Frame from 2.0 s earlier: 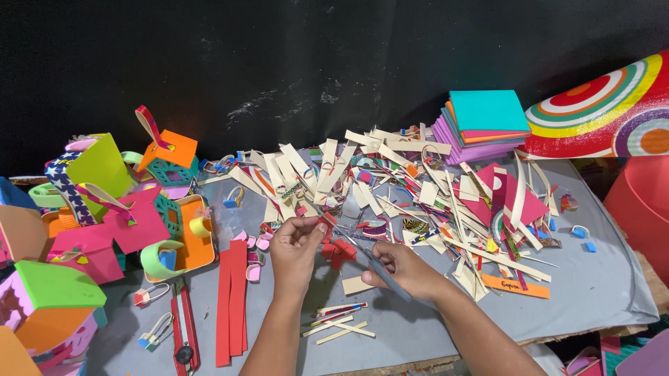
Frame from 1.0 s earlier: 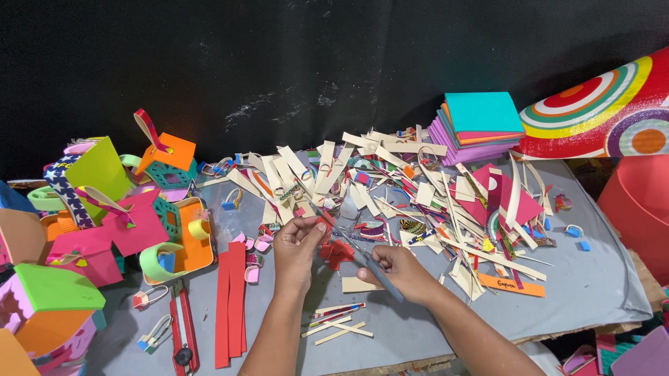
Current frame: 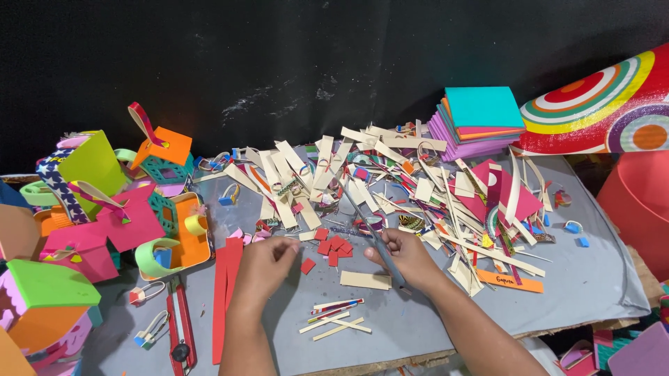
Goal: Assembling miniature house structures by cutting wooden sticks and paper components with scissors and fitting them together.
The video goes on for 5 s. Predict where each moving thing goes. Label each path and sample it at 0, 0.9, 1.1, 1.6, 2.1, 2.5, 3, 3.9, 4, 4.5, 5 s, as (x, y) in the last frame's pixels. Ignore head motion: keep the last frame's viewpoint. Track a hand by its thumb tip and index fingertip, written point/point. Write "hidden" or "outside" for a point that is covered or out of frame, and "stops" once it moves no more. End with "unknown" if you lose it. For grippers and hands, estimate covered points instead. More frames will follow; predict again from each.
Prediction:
grey-handled scissors: (373, 234) (374, 235) (374, 235) (374, 235) (368, 239) (357, 241) stops
small red foam square: (333, 260) (322, 255) (305, 266) (306, 284) stops
small red foam square: (324, 248) (324, 248) (324, 248) (324, 248) (325, 247) (320, 229) (326, 221) stops
left hand: (292, 250)/(300, 245) (321, 258)/(324, 252) (299, 264)/(306, 260) (317, 268)/(317, 262) (324, 256)/(327, 246) (315, 232)/(313, 222) (325, 222)/(318, 215) (322, 227)/(316, 219) stops
right hand: (368, 252)/(381, 255) (366, 252)/(379, 255) (366, 252)/(379, 254) (364, 252)/(378, 255) (364, 254)/(377, 255) (364, 263)/(375, 261) (363, 269)/(375, 265) (363, 271)/(375, 266) (363, 270)/(375, 266) (363, 269)/(377, 268) (362, 267)/(380, 269)

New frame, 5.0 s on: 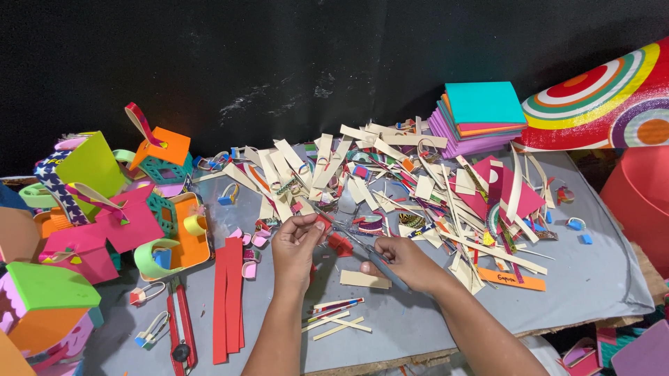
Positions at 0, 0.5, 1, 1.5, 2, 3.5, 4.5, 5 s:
small red foam square: (323, 222) (308, 242) (309, 269) hidden hidden hidden hidden hidden
small red foam square: (321, 232) (321, 232) (321, 232) (317, 236) (309, 229) (313, 228) (314, 227) (307, 232)
left hand: (322, 225)/(316, 218) (304, 241)/(308, 232) (304, 239)/(315, 234) (317, 241)/(318, 237) (309, 231)/(305, 222) (310, 230)/(306, 226) (311, 228)/(308, 225) (303, 233)/(306, 227)

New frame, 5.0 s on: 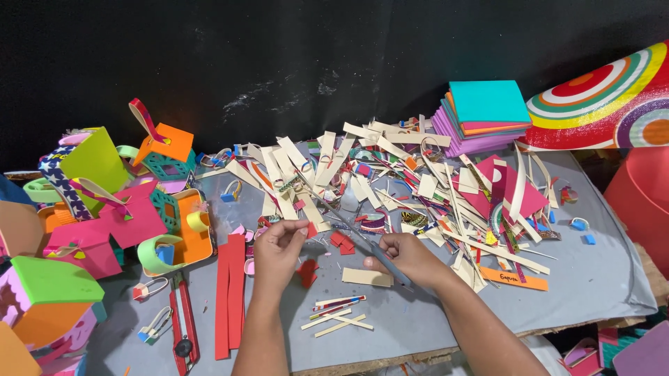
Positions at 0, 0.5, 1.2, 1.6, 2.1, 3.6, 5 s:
small red foam square: (310, 230) (311, 265) hidden hidden hidden hidden hidden
small red foam square: (337, 239) (337, 239) (334, 239) (313, 224) (315, 223) (319, 225) (309, 266)
left hand: (306, 231)/(309, 224) (298, 246)/(308, 238) (329, 246)/(328, 241) (314, 230)/(309, 220) (315, 228)/(309, 221) (318, 228)/(312, 223) (303, 245)/(311, 238)

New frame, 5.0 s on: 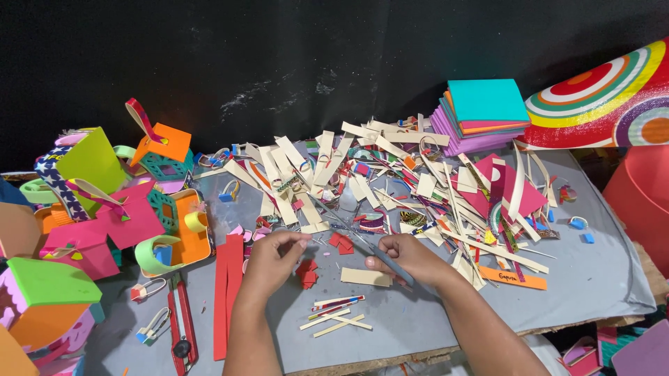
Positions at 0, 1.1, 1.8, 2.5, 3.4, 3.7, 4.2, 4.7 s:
grey-handled scissors: (363, 239) (362, 241) (361, 238) (362, 238) (355, 245) stops
small red foam square: (336, 240) (315, 232) hidden hidden hidden hidden hidden hidden
small red foam square: hidden (346, 241) (340, 241) (333, 241) (314, 228) (313, 230) (311, 236) (311, 236)
left hand: (302, 245)/(311, 238) (313, 232)/(312, 226) (339, 246)/(342, 241) (342, 248)/(344, 239) (314, 232)/(316, 225) (314, 232)/(317, 226) (313, 238)/(316, 232) (313, 240)/(317, 234)

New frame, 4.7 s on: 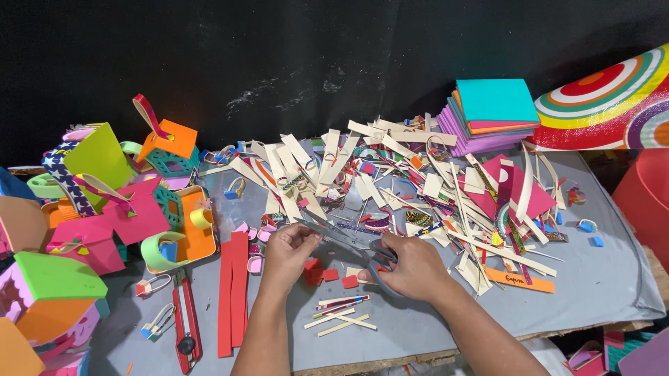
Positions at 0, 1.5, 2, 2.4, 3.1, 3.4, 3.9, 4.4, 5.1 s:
grey-handled scissors: (356, 247) (368, 233) (430, 187) (420, 193) (420, 201) stops
short wide beige strip: (365, 275) (365, 275) (365, 275) (365, 275) (365, 275) (359, 271) (373, 246) (377, 241) (379, 236)
short wide beige strip: hidden hidden hidden hidden (361, 279) (356, 272) (371, 249) (374, 245) (377, 255)
left hand: (318, 239)/(322, 232) (305, 239)/(314, 235) (317, 249)/(316, 242) (354, 283)/(339, 252) (311, 241)/(314, 239) (304, 252)/(311, 244) (322, 280)/(330, 252) (335, 256)/(340, 245) (317, 242)/(324, 239)
right hand: (373, 272)/(383, 259) (367, 258)/(387, 254) (423, 214)/(446, 200) (432, 208)/(449, 203) (407, 223)/(413, 220) (358, 281)/(370, 269) (372, 252)/(377, 245) (380, 251)/(379, 240) (390, 236)/(385, 233)

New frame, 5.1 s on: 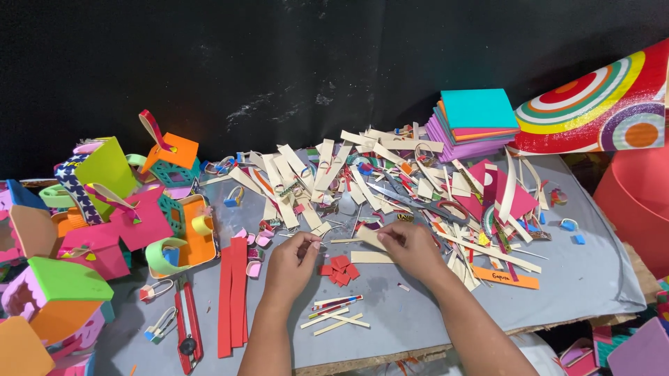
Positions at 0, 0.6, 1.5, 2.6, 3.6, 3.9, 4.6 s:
right hand: (383, 238)/(378, 236) (395, 223)/(392, 221) (422, 201)/(419, 197) (419, 201)/(417, 197) (379, 253)/(383, 244) (376, 258)/(378, 248) (378, 257)/(379, 252)

